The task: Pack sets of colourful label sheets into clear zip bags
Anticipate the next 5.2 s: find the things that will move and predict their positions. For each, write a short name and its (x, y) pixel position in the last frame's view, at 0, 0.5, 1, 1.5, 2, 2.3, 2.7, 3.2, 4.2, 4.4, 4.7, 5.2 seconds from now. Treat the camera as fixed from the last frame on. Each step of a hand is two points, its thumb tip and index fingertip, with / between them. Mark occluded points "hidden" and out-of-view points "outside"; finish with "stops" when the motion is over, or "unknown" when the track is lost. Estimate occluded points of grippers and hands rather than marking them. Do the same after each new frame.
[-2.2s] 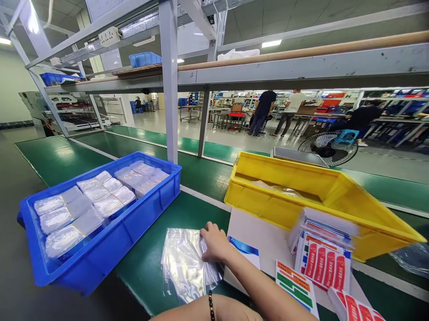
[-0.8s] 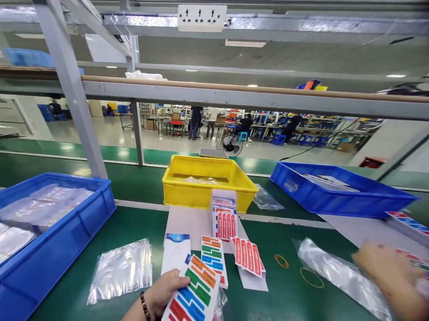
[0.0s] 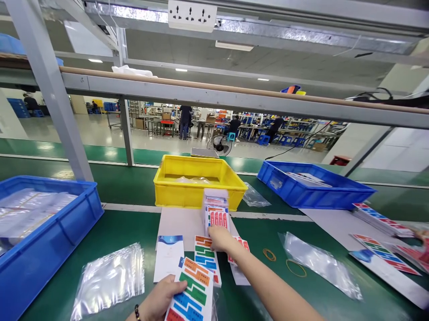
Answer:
multicolour label sheet with card: (191, 292) (191, 292) (195, 292) (198, 282) (198, 283) (198, 283) (195, 288) (196, 279) (219, 238) (210, 254) (211, 263) (207, 276)
red label sheet: hidden (240, 254) (240, 251) (240, 252) (241, 253) (241, 252) (215, 257) (197, 279) (219, 239) (209, 254) (211, 262) (206, 273)
clear zip bag: (215, 309) (215, 309) (215, 309) (215, 309) (215, 309) (215, 309) (215, 309) (215, 309) (199, 319) stops
left hand: (190, 280)/(194, 283) (191, 278)/(194, 283) (196, 278)/(197, 281) (202, 267)/(200, 274) (201, 268)/(198, 273) (202, 269)/(198, 275) (196, 260)/(201, 267) (199, 266)/(202, 268) (196, 284)/(196, 292) (200, 284)/(199, 293) (201, 281)/(198, 287) (203, 278)/(199, 287)
right hand: (208, 242)/(211, 238) (228, 230)/(229, 237) (245, 269)/(247, 267) (251, 259)/(248, 265) (244, 276)/(248, 270) (246, 266)/(248, 270) (229, 279)/(218, 269) (212, 262)/(207, 260) (233, 237)/(233, 236) (225, 243)/(225, 241) (223, 245)/(225, 246) (218, 255)/(214, 244)

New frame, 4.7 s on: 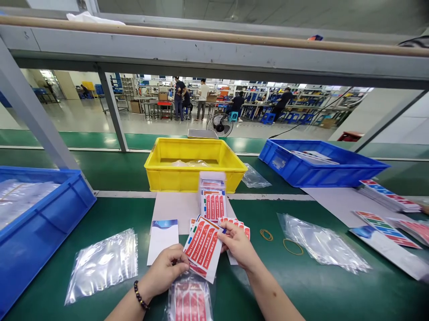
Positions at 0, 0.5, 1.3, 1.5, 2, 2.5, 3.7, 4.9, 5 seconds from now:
multicolour label sheet with card: (203, 247) (198, 260) (196, 293) (195, 296) (190, 301) (189, 302) hidden hidden hidden
red label sheet: (203, 246) (197, 257) (197, 301) (195, 303) (189, 311) (188, 316) stops
clear zip bag: (190, 298) (192, 300) (196, 292) (195, 294) (189, 301) (186, 318) stops
clear zip bag: hidden hidden hidden hidden hidden (105, 262) (164, 295) (143, 310) (137, 317)
left hand: (191, 265)/(188, 271) (193, 263)/(190, 271) (193, 262)/(187, 259) (190, 264)/(184, 266) (187, 274)/(187, 277) (118, 259)/(109, 271) (166, 278)/(161, 298) (136, 289)/(126, 302) (134, 295)/(122, 314)
right hand: (216, 230)/(218, 230) (209, 240)/(206, 228) (203, 267)/(195, 255) (198, 268)/(198, 267) (193, 274)/(196, 279) (196, 255)/(197, 263) (169, 279)/(173, 294) (163, 287)/(159, 285) (165, 272)/(158, 258)

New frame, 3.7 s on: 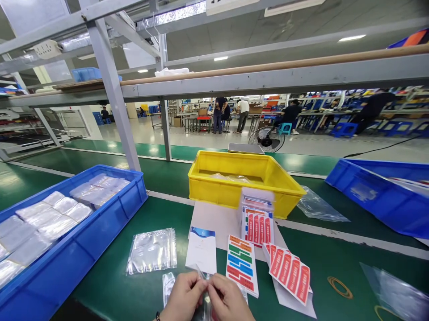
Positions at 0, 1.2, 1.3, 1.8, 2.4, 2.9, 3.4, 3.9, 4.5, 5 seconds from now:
clear zip bag: (203, 296) (187, 298) (182, 300) (187, 309) (272, 307) stops
white and blue card: (202, 250) (202, 250) (202, 247) (199, 243) (211, 300) (252, 310) (234, 294) (232, 280) (224, 273) (236, 273)
multicolour label sheet: (241, 264) (241, 264) (241, 264) (241, 264) (241, 262) (237, 257) (250, 259) (233, 282) (226, 271) (236, 274)
red label sheet: hidden hidden hidden hidden hidden (293, 270) (293, 270) (287, 265) (229, 262) (236, 275)
left hand: (207, 279)/(200, 296) (181, 276)/(173, 285) (180, 280)/(170, 292) (179, 264)/(188, 287) (205, 299)/(217, 308) (242, 313)/(248, 319) (233, 262)/(246, 284) (230, 257)/(241, 275) (221, 244)/(235, 260) (234, 267)/(236, 274)
right hand: (208, 282)/(212, 299) (204, 286)/(200, 283) (205, 274)/(199, 259) (200, 265)/(200, 270) (240, 240)/(241, 236) (244, 237)/(241, 234) (260, 235)/(262, 244) (294, 285)/(289, 282) (235, 279)/(231, 279) (250, 254)/(245, 246)

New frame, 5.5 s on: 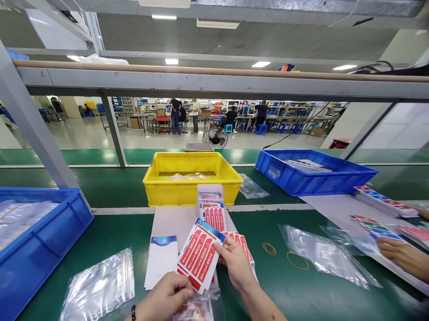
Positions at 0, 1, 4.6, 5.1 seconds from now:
clear zip bag: hidden hidden (142, 280) (179, 295)
left hand: (195, 292)/(191, 307) (192, 277)/(189, 291) (134, 286)/(133, 300) (185, 272)/(178, 290)
right hand: (214, 241)/(213, 237) (214, 243)/(217, 228) unknown

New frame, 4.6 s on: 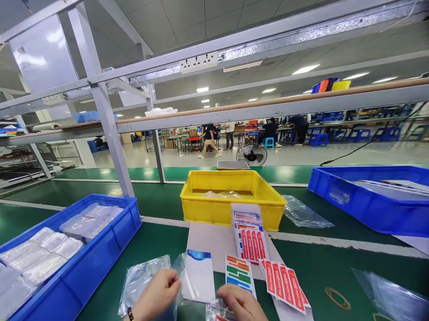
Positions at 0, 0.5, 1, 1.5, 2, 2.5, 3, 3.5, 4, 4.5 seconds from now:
clear zip bag: (182, 281) (213, 307) (211, 298) (214, 300) (205, 292) (212, 305) hidden hidden hidden (237, 313)
white and blue card: (199, 275) (199, 275) (199, 275) (199, 275) (199, 275) (199, 275) (195, 264) (217, 296) (227, 317) (221, 318)
multicolour label sheet: (239, 276) (239, 276) (239, 276) (239, 276) (239, 276) (239, 276) (239, 276) (237, 281) (240, 285) (223, 314)
left hand: (176, 284)/(175, 296) (221, 285)/(214, 302) (216, 283)/(211, 297) (216, 295)/(211, 306) (205, 274)/(208, 283) outside (216, 318)/outside (213, 301)/(225, 298) (217, 313)/outside (215, 278)/(229, 300)

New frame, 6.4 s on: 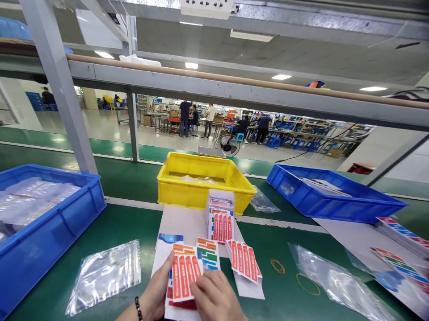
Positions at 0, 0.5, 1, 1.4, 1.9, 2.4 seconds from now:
multicolour label sheet: (184, 280) (186, 274) (188, 277) (189, 273) (196, 284) (200, 279)
red label sheet: (186, 277) (188, 275) (192, 266) (193, 274) (197, 287) (202, 282)
left hand: (180, 251)/(194, 261) (179, 249)/(194, 260) (180, 253)/(193, 262) (187, 268)/(195, 270) (194, 280)/(200, 285) (198, 289)/(198, 289)
right hand: (198, 294)/(191, 286) (196, 293)/(192, 291) (199, 287)/(194, 280) (196, 297)/(196, 284) (207, 268)/(205, 264) (212, 264)/(208, 261)

